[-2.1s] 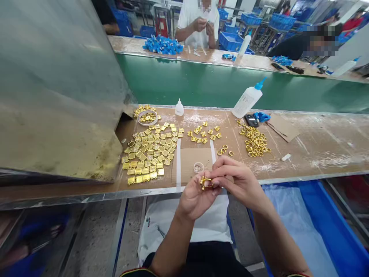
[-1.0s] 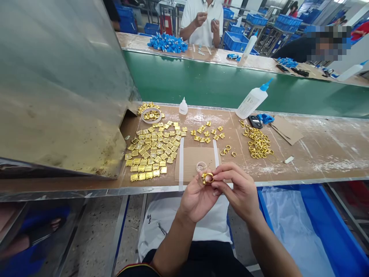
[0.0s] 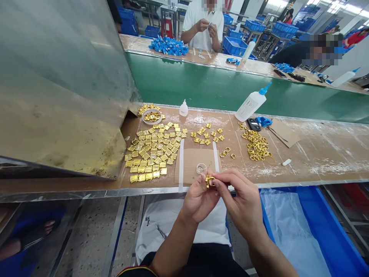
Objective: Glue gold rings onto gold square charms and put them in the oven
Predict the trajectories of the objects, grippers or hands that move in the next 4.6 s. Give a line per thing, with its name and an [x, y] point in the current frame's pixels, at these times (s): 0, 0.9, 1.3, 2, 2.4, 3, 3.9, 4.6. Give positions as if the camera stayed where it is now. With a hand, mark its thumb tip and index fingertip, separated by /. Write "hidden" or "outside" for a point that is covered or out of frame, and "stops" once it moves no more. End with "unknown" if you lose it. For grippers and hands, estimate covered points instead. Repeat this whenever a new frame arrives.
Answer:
gold ring with square charm: [209, 182] [208, 181] [209, 179] [209, 181] [213, 187] [212, 186] [211, 189] [214, 189]
left hand: [209, 168]/[210, 182] [209, 166]/[209, 180] [209, 165]/[210, 183] [207, 168]/[210, 184] [212, 174]/[212, 187] [213, 178]/[213, 188] [211, 178]/[212, 188] [211, 190]/[216, 191]
right hand: [214, 180]/[210, 182] [214, 178]/[208, 183] [215, 182]/[213, 185] [213, 183]/[212, 188] [219, 181]/[214, 185] [221, 180]/[210, 184] [216, 183]/[210, 190] [222, 188]/[214, 190]

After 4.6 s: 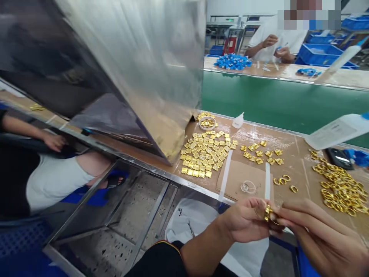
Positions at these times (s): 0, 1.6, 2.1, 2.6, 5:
gold ring with square charm: [269, 214] [182, 274] outside outside [160, 230]
clear plastic bag of gold rings: hidden [102, 261] [102, 261] [112, 256] outside
handful of gold rings: [340, 187] hidden hidden hidden [303, 172]
left hand: [269, 212]/[269, 218] outside/[188, 257] unknown

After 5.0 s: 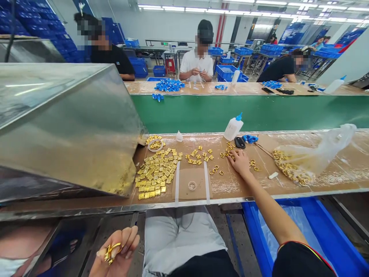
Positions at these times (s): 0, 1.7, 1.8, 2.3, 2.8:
gold ring with square charm: [112, 252] outside outside outside outside
handful of gold rings: [234, 156] [237, 139] [234, 138] [209, 131] [154, 147]
left hand: [105, 244]/[111, 262] outside outside outside outside
right hand: [229, 156]/[229, 152] [239, 128]/[236, 138] [236, 126]/[233, 136] [211, 118]/[211, 130] [150, 132]/[155, 144]

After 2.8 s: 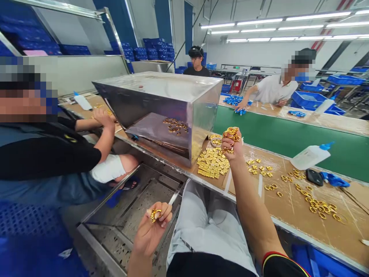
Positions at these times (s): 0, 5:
gold ring with square charm: [156, 215] [180, 174]
left hand: [151, 209]/[154, 220] [177, 168]/[181, 178]

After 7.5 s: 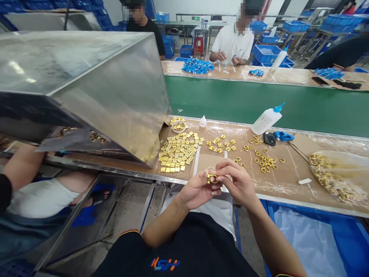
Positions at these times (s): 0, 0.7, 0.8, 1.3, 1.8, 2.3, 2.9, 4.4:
gold ring with square charm: [212, 178] [187, 223] [187, 221] [193, 201] [204, 182] [198, 176] [197, 178] [196, 182]
left hand: [214, 173]/[211, 179] [190, 218]/[191, 217] [188, 215]/[190, 216] [199, 198]/[195, 200] [206, 175]/[205, 184] [201, 168]/[197, 179] [199, 169]/[197, 179] [197, 175]/[200, 178]
right hand: [215, 174]/[212, 179] [192, 220]/[188, 227] [192, 218]/[188, 225] [198, 195]/[193, 203] [209, 188]/[207, 184] [203, 178]/[200, 181] [201, 178]/[199, 184] [199, 181]/[197, 186]

